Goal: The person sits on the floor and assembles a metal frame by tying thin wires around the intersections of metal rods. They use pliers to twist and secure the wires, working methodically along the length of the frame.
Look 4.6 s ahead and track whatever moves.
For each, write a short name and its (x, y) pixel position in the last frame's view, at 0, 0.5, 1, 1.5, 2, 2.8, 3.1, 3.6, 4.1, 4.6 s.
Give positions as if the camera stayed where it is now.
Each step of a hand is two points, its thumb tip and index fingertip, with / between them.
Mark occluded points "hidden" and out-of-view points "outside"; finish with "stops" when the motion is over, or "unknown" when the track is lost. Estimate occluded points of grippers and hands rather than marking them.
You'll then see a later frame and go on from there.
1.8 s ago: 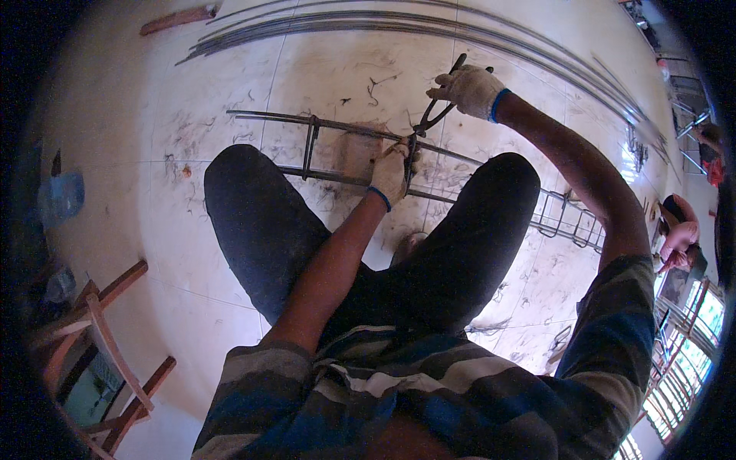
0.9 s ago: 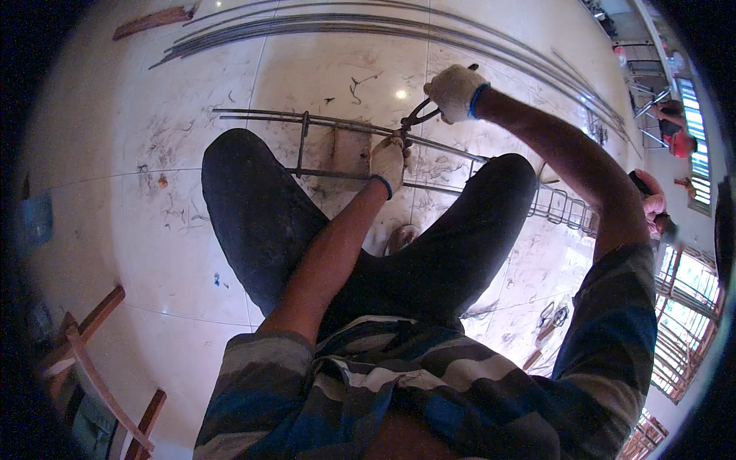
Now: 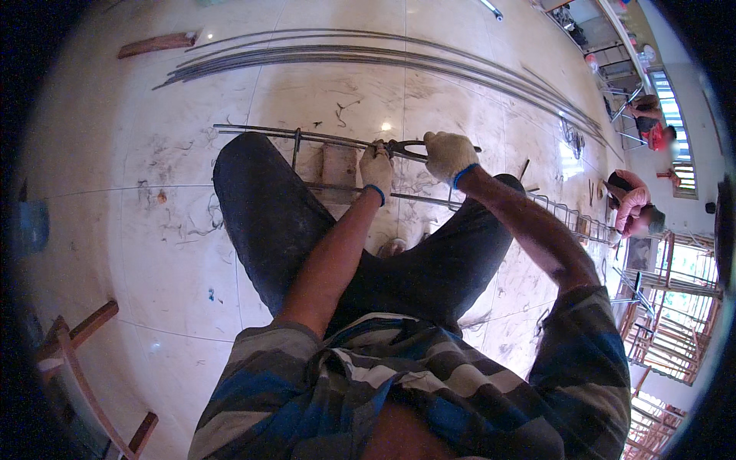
black-handled tying pliers: (419, 149) (420, 150) (423, 144) (421, 137) (413, 139) (409, 126) (405, 125) (393, 136) (396, 138) (406, 141)
long rebar cage frame: (396, 172) (393, 172) (390, 172) (391, 171) (392, 173) (389, 173) (386, 174) (380, 173) (377, 178) (376, 179)
left hand: (379, 141)/(384, 142) (383, 144)/(387, 142) (390, 151)/(387, 143) (393, 151)/(391, 146) (396, 152)/(397, 146) (392, 164)/(385, 158) (387, 166)/(383, 158) (379, 172)/(379, 164) (370, 175)/(372, 164) (367, 176)/(370, 168)
right hand: (431, 159)/(434, 146) (425, 158)/(434, 163) (427, 151)/(429, 156) (423, 151)/(428, 150) (434, 149)/(413, 131) (424, 121)/(421, 114) (420, 125)/(417, 117) (406, 140)/(403, 138) (415, 144)/(417, 145) (424, 149)/(417, 155)

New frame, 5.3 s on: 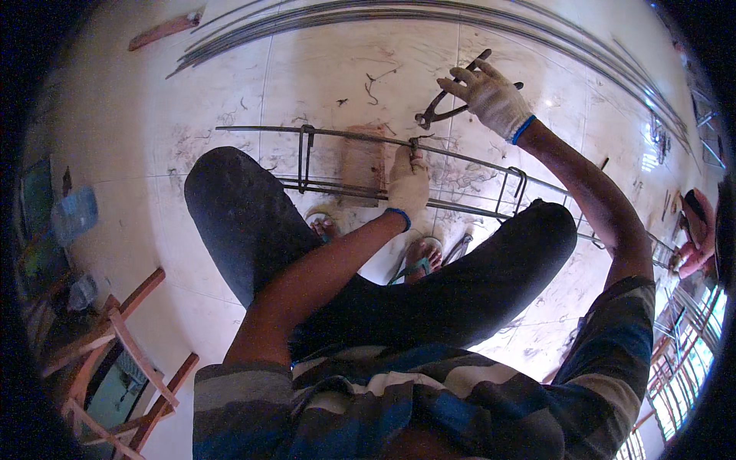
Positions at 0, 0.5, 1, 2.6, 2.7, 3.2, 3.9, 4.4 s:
black-handled tying pliers: (457, 95) (458, 105) (460, 116) (443, 129) (447, 129) (452, 119) (441, 87) (430, 86)
left hand: (414, 161)/(415, 156) (429, 160)/(426, 147) (436, 168)/(430, 147) (418, 170)/(416, 159) (418, 168)/(416, 157) (409, 168)/(390, 147) (450, 107)/(446, 112) (443, 100)/(440, 102)
right hand: (471, 100)/(441, 80) (471, 102)/(441, 90) (483, 110)/(461, 96) (457, 131)/(449, 124) (466, 130)/(461, 128) (470, 122)/(480, 125) (476, 31)/(449, 25) (443, 32)/(423, 27)

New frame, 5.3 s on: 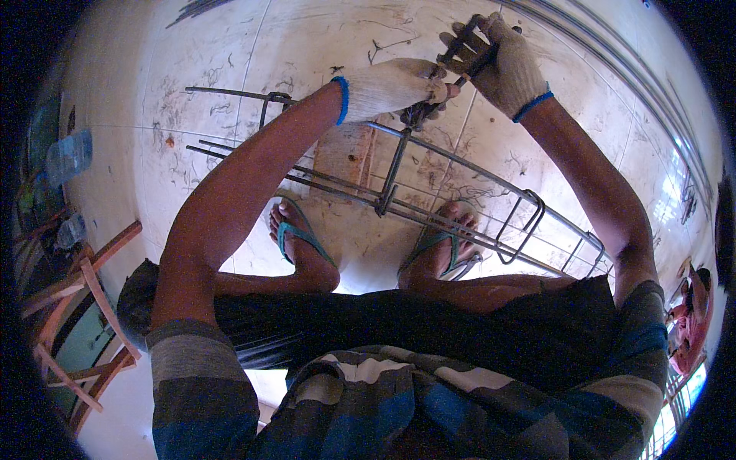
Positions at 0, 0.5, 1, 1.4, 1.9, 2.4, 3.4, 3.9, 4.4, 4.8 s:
black-handled tying pliers: (454, 71) (434, 80) (426, 88) (428, 78) (441, 64) (440, 64) (432, 68) (430, 70) (436, 66) (446, 60)
left hand: (451, 95)/(450, 90) (364, 145)/(392, 116) (373, 143)/(379, 124) (426, 97)/(406, 70) (464, 78)/(442, 74) (462, 63)/(460, 71) (449, 61)/(452, 63) (448, 65)/(452, 67) (455, 55)/(461, 66) (463, 73)/(423, 44)
right hand: (493, 15)/(468, 19) (457, 15)/(445, 28) (434, 28)/(431, 46) (437, 22)/(436, 36) (454, 19)/(448, 37) outside (456, 14)/(424, 21) (456, 12)/(418, 21) outside outside

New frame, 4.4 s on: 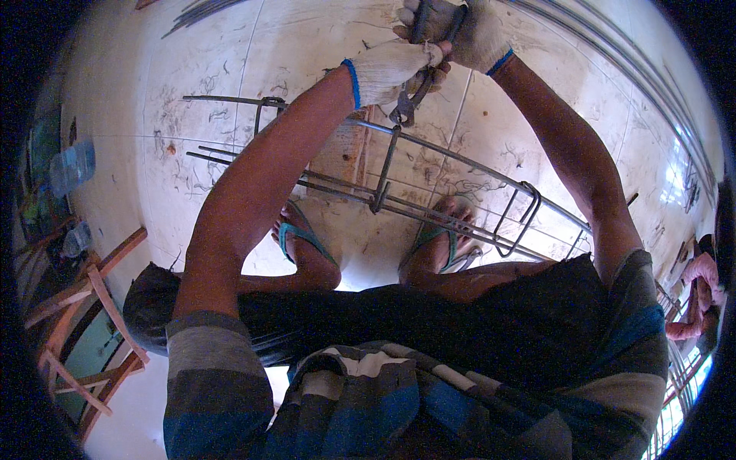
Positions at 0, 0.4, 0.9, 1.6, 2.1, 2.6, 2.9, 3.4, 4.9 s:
black-handled tying pliers: (424, 62) (434, 56) (433, 50) (428, 58) (426, 61) (436, 55) (424, 67) (434, 61) (422, 71)
left hand: (442, 51)/(450, 61) (452, 68)/(411, 41) (450, 62)/(418, 40) (448, 54)/(452, 66) (452, 60)/(435, 49) (454, 57)/(437, 43) (452, 50)/(450, 58) (466, 62)/(449, 42) (448, 62)/(434, 64)

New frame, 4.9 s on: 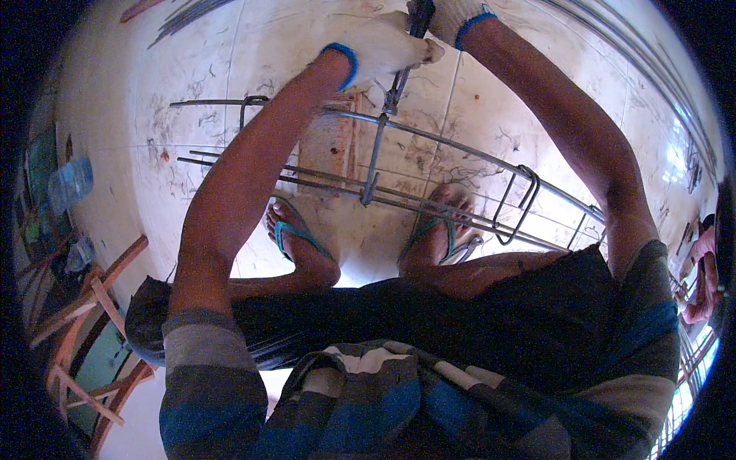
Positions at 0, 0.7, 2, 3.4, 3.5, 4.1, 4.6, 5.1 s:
black-handled tying pliers: (407, 58) (393, 18) (609, 201) (511, 302) (507, 298) (504, 309) stops
long rebar cage frame: (375, 161) (375, 161) (430, 161) (459, 164) (459, 162) (482, 152) (483, 151) (485, 159)
left hand: (432, 46)/(419, 50) (426, 6)/(423, 15) (504, 141)/(476, 129) (517, 144)/(506, 141) (518, 148)/(506, 143) (510, 127)/(499, 119) (512, 128)/(500, 119) (512, 138)/(499, 126)
right hand: outside outside (628, 158)/(615, 155) (504, 289)/(503, 284) (500, 286)/(501, 286) (482, 261)/(506, 265) (427, 316)/(435, 314) (441, 317)/(450, 313)

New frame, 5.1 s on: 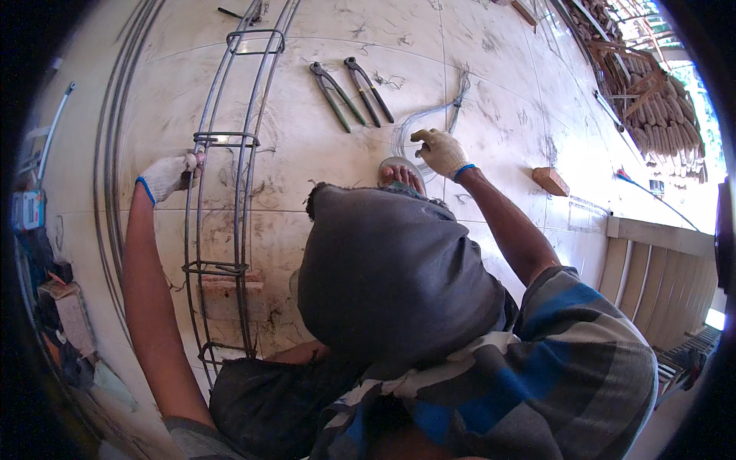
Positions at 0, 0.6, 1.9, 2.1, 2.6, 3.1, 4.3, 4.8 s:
long rebar cage frame: (222, 170) (227, 169) (227, 168) (237, 157) (232, 164) stops
looped bundle of thin tie wire: (435, 120) (434, 118) (392, 117) (433, 103) (376, 110) (376, 110) (428, 92) (446, 54)
single strand of tie wire: hidden hidden (494, 18) (475, 34) (446, 61) (428, 79) hidden hidden
left hand: (199, 155)/(200, 165) (204, 153)/(204, 163) (202, 158)/(204, 164) (209, 151)/(207, 160) (203, 156)/(204, 162) (189, 122)/(183, 120) (131, 189)/(220, 200) (127, 217)/(174, 234)
right hand: (419, 153)/(415, 142) (376, 143)/(382, 138) outside (434, 143)/(430, 138) (526, 284)/(532, 287) (435, 68)/(434, 78) (438, 89)/(442, 74) (280, 143)/(266, 126)

